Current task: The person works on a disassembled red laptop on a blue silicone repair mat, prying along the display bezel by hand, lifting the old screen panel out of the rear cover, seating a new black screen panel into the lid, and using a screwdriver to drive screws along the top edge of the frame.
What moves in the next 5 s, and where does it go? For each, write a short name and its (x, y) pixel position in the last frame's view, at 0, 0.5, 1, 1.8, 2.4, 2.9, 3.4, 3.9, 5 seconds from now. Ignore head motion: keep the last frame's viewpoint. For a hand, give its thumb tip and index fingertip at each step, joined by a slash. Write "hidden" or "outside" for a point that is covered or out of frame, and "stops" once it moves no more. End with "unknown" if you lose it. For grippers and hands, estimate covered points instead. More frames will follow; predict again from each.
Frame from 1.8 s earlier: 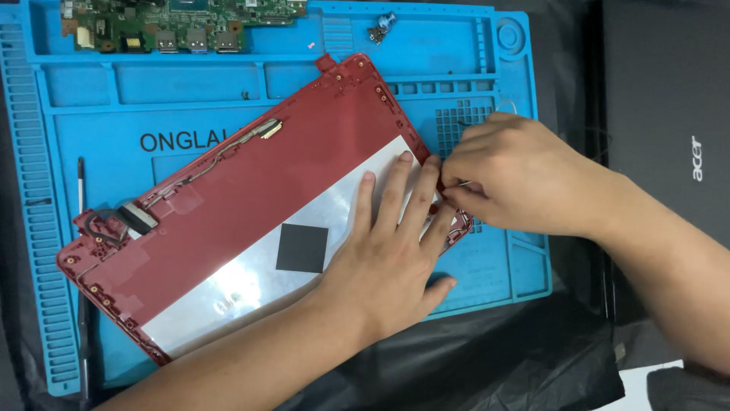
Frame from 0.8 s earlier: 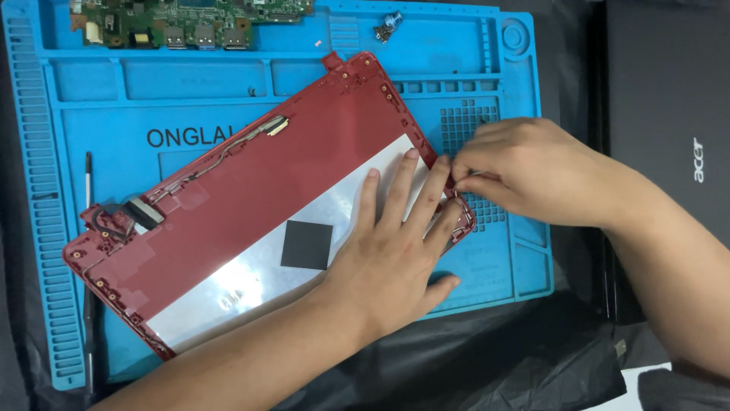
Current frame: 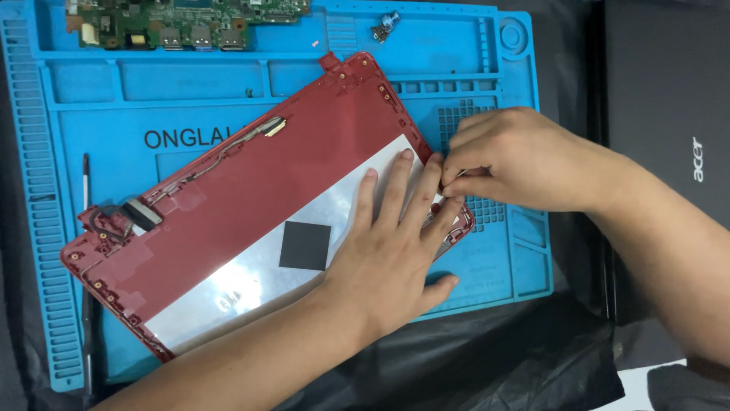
black and white antenna wires: (460, 175) (441, 190) (456, 170) (446, 183) (455, 152) (453, 146) (449, 172) (444, 164) (448, 134)
left hand: (455, 282)/(454, 193) (456, 282)/(452, 194) (458, 283)/(454, 193) (460, 284)/(457, 196) (452, 278)/(438, 202) (453, 278)/(441, 199) (454, 279)/(443, 196) (453, 280)/(444, 200) (452, 281)/(445, 202)
right hand: (454, 193)/(451, 185) (461, 200)/(458, 185) (452, 192)/(449, 180) (448, 185)/(447, 174) (460, 168)/(450, 156) (452, 165)/(449, 156) (474, 164)/(462, 156) (466, 160)/(464, 153) (442, 157)/(446, 139)

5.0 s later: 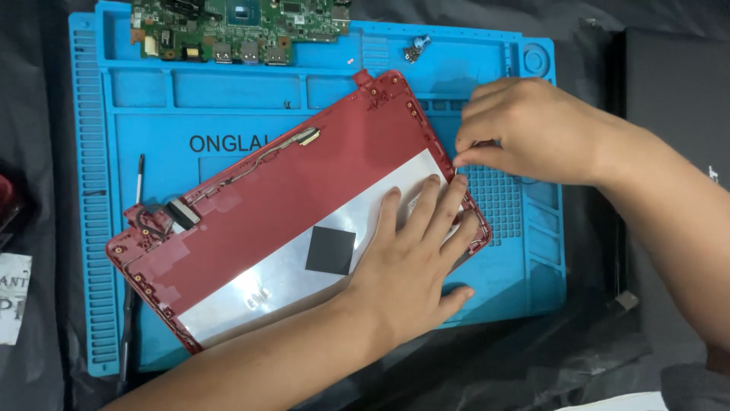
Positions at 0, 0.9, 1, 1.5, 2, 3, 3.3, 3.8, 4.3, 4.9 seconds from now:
red laptop rear cover: (302, 235) (304, 234) (306, 235) (304, 235) (309, 237) (308, 239) (313, 245) (326, 275) (320, 274) (321, 266)
black and white antenna wires: (471, 147) (467, 139) (458, 150) (464, 134) (449, 153) (450, 113) (451, 116) (489, 178) (472, 176) (467, 159)
left hand: (468, 290)/(465, 212) (468, 291)/(466, 211) (470, 292)/(468, 213) (469, 290)/(468, 212) (469, 294)/(472, 214) (472, 291)/(475, 210) (467, 275)/(446, 172) (477, 345)/(480, 239) (478, 300)/(462, 203) (482, 295)/(459, 212)
right hand: (464, 169)/(469, 151) (461, 160)/(458, 149) (467, 158)/(459, 150) (457, 151)/(462, 141) (475, 151)/(473, 145) (443, 133)/(446, 121) (441, 144)/(443, 132) (475, 194)/(477, 191) (472, 193)/(471, 186) (470, 172)/(466, 165)

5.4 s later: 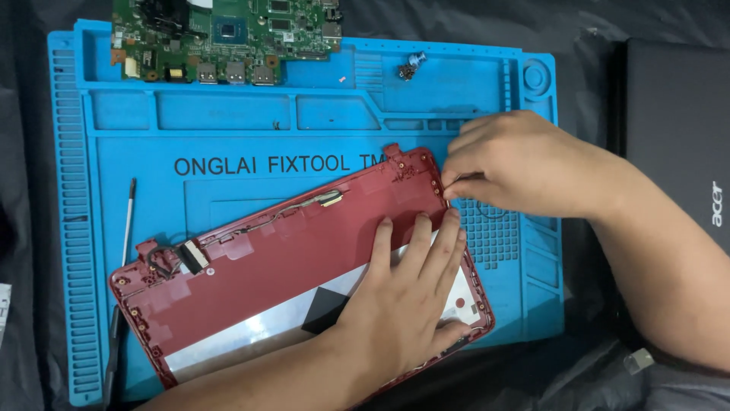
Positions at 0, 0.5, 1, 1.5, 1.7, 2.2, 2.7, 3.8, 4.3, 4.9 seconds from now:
red laptop rear cover: (303, 291) (306, 293) (307, 297) (308, 297) (308, 299) (309, 302) (310, 307) (312, 306) (313, 306) (312, 313)
black and white antenna wires: (459, 182) (446, 191) (444, 189) (446, 189) (445, 188) (443, 184) (441, 186) (449, 173) (455, 171) (451, 199)
left hand: (467, 324)/(453, 232) (469, 327)/(456, 233) (469, 328)/(457, 233) (469, 330)/(459, 235) (472, 333)/(457, 232) (472, 333)/(464, 234) (473, 337)/(467, 234) (473, 337)/(470, 236) (473, 339)/(470, 236) (455, 308)/(451, 228)
right hand: (452, 200)/(453, 188) (451, 190)/(461, 177) (447, 182)/(459, 174) (446, 184)/(455, 171) (449, 184)/(459, 174) (459, 187)/(451, 175) (447, 188)/(447, 175) (453, 180)/(450, 170) (441, 180)/(458, 171) (446, 183)/(449, 182)

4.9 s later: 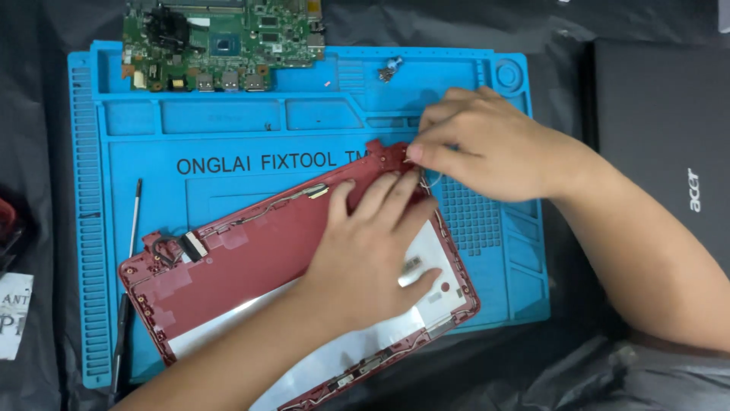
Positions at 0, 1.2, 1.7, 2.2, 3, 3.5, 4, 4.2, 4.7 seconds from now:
black and white antenna wires: (427, 175) (410, 167) (404, 166) (391, 168) stops
left hand: (434, 277)/(428, 202) (410, 174)/(395, 159) (390, 160)/(403, 138) (379, 115)/(388, 86) (390, 171)/(396, 152) (370, 182)/(372, 176) (367, 193)/(369, 187) (370, 194)/(372, 190) (376, 196)/(377, 191)
right hand: (419, 158)/(427, 161) (444, 153)/(418, 157) (450, 185)/(415, 162) (445, 191)/(412, 163) (438, 182)/(410, 167) (431, 182)/(410, 169) (425, 173)/(411, 167) (417, 180)/(406, 170) (407, 174)/(401, 166)

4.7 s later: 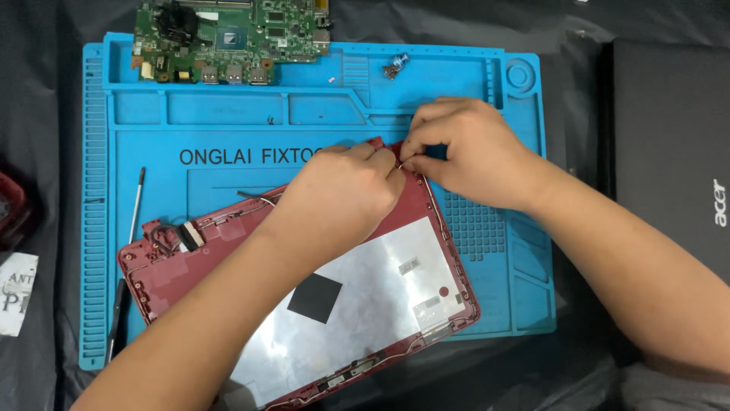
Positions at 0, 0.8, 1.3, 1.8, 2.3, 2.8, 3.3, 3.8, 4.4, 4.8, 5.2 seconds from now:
black and white antenna wires: (400, 166) (404, 164) (404, 162) (399, 167) (402, 165) (399, 166) (395, 168) (395, 170) (393, 168) (384, 161) (387, 159)
left hand: (381, 189)/(382, 184) (376, 190)/(378, 184) (378, 198)/(378, 192) (370, 198)/(372, 191) (371, 196)/(371, 190) (369, 192)/(376, 187) (366, 192)/(368, 191) (369, 180)/(367, 176) (368, 189)/(364, 187) (361, 191)/(365, 185) (364, 184)/(368, 176)
right hand: (412, 168)/(407, 159) (415, 160)/(410, 154) (415, 158)/(409, 151) (409, 163)/(409, 153) (410, 160)/(408, 152) (404, 161)/(407, 155) (405, 172)/(408, 155) (404, 170)/(407, 156) (402, 166)/(411, 157) stops

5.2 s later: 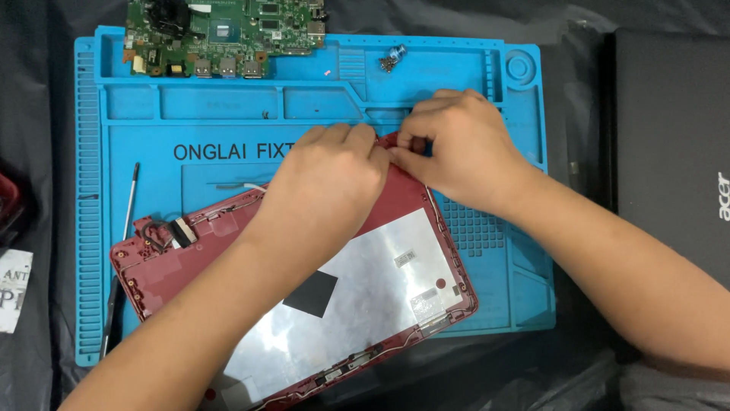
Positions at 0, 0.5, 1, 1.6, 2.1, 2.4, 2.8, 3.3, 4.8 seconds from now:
black and white antenna wires: (386, 153) (382, 161) (382, 159) (379, 164) (374, 164) (377, 163) (268, 113) (268, 99) (370, 148)
left hand: (361, 180)/(366, 171) (354, 188)/(358, 184) (351, 187)/(355, 185) (362, 174)/(359, 177) (353, 167)/(350, 167) (365, 171)/(355, 171) (359, 165)/(356, 161) (361, 159)/(359, 157) (355, 140)/(349, 129)

